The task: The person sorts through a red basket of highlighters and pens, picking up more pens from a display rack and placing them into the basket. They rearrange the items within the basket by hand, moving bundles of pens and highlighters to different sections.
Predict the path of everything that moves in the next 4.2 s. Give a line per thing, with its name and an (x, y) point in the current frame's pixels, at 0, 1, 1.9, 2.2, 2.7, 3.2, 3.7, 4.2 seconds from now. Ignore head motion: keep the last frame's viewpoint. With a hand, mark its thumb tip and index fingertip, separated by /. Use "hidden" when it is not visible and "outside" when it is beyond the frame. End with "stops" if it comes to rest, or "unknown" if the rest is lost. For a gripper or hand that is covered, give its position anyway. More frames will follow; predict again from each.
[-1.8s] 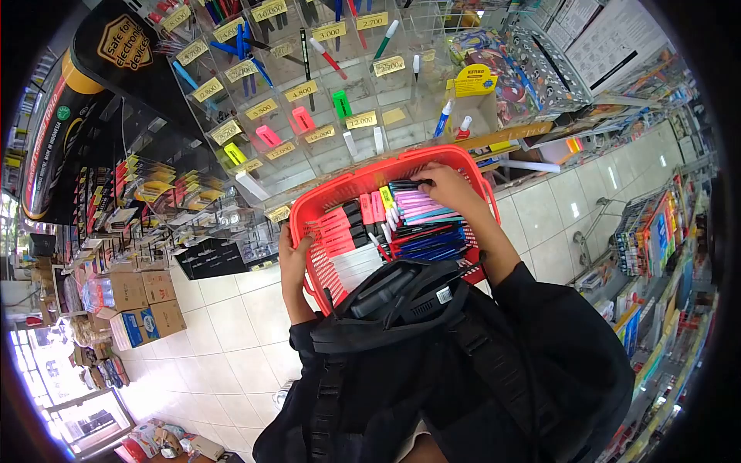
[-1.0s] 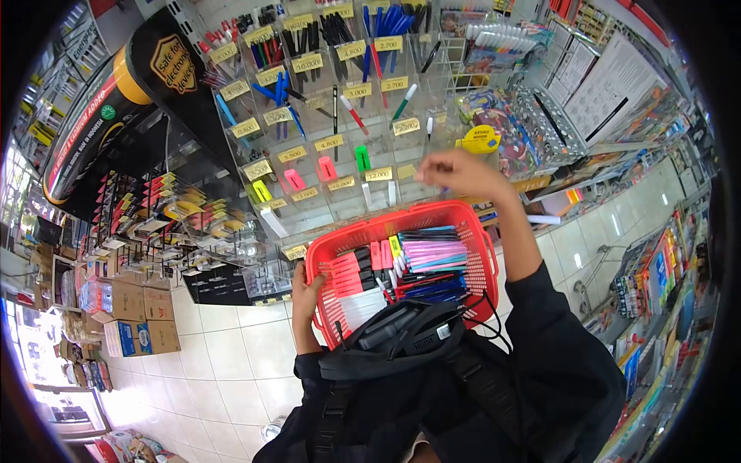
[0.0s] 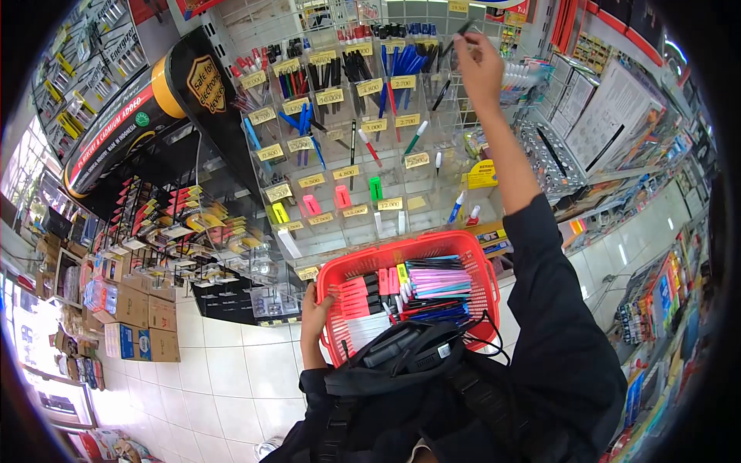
black pen: (456, 38) (424, 264) (425, 265) hidden hidden hidden hidden hidden
black pen: hidden hidden hidden hidden hidden (429, 59) (474, 80) (445, 214)
right hand: (455, 40)/(460, 42) (433, 267)/(429, 261) (433, 269)/(433, 263) (421, 269)/(425, 264) (437, 92)/(437, 90) (429, 68)/(437, 66) (472, 46)/(473, 49) (450, 215)/(445, 198)

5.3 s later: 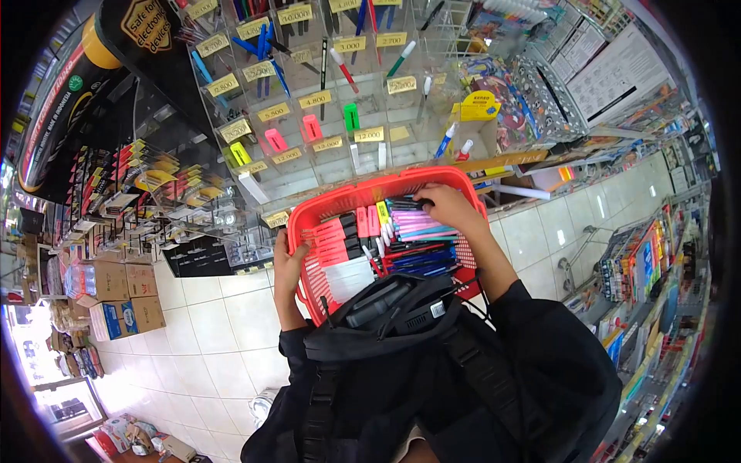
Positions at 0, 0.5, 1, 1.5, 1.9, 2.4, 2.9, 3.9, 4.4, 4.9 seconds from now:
black pen: hidden hidden outside outside (467, 98) (410, 201) hidden hidden hidden hidden
black pen with teal cap: hidden hidden hidden hidden hidden hidden outside (435, 244) stops
right hand: (426, 208)/(416, 198) (453, 20)/(451, 34) outside outside (487, 82)/(472, 73) (413, 203)/(414, 196) outside (409, 194)/(405, 194) outside (424, 196)/(424, 187)

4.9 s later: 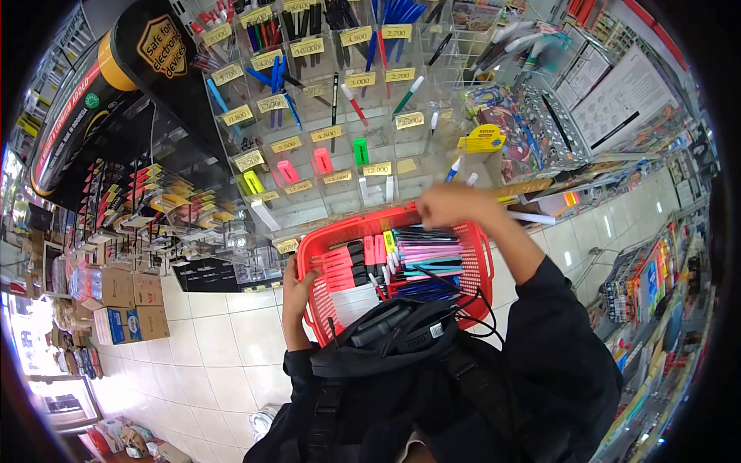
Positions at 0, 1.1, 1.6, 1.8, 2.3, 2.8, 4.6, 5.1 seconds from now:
blue pen: hidden hidden hidden hidden (445, 4) (432, 283) hidden hidden
right hand: (429, 229)/(429, 219) outside (402, 207)/(408, 200) (434, 26)/(443, 16) outside (418, 231)/(418, 226) unknown

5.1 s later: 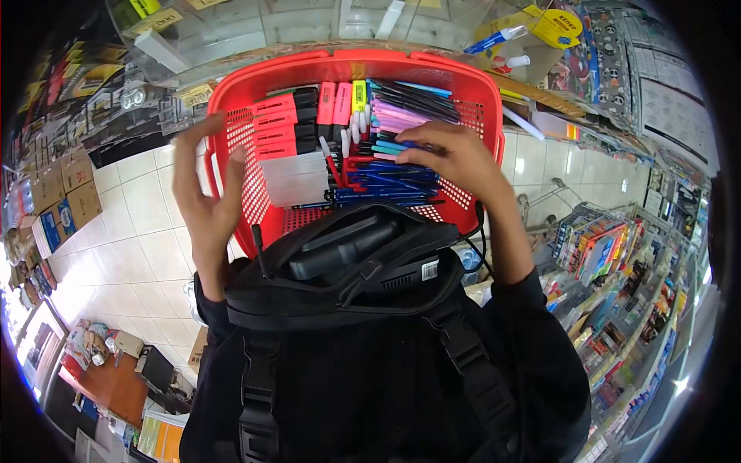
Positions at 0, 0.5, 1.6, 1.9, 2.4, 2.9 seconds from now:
left hand: (239, 148)/(219, 121) (323, 312)/(376, 246) (340, 164)/(352, 156) (330, 151)/(343, 143) (344, 159)/(356, 151) (332, 154)/(348, 147)
right hand: (405, 159)/(405, 138) (450, 111)/(446, 97) unknown

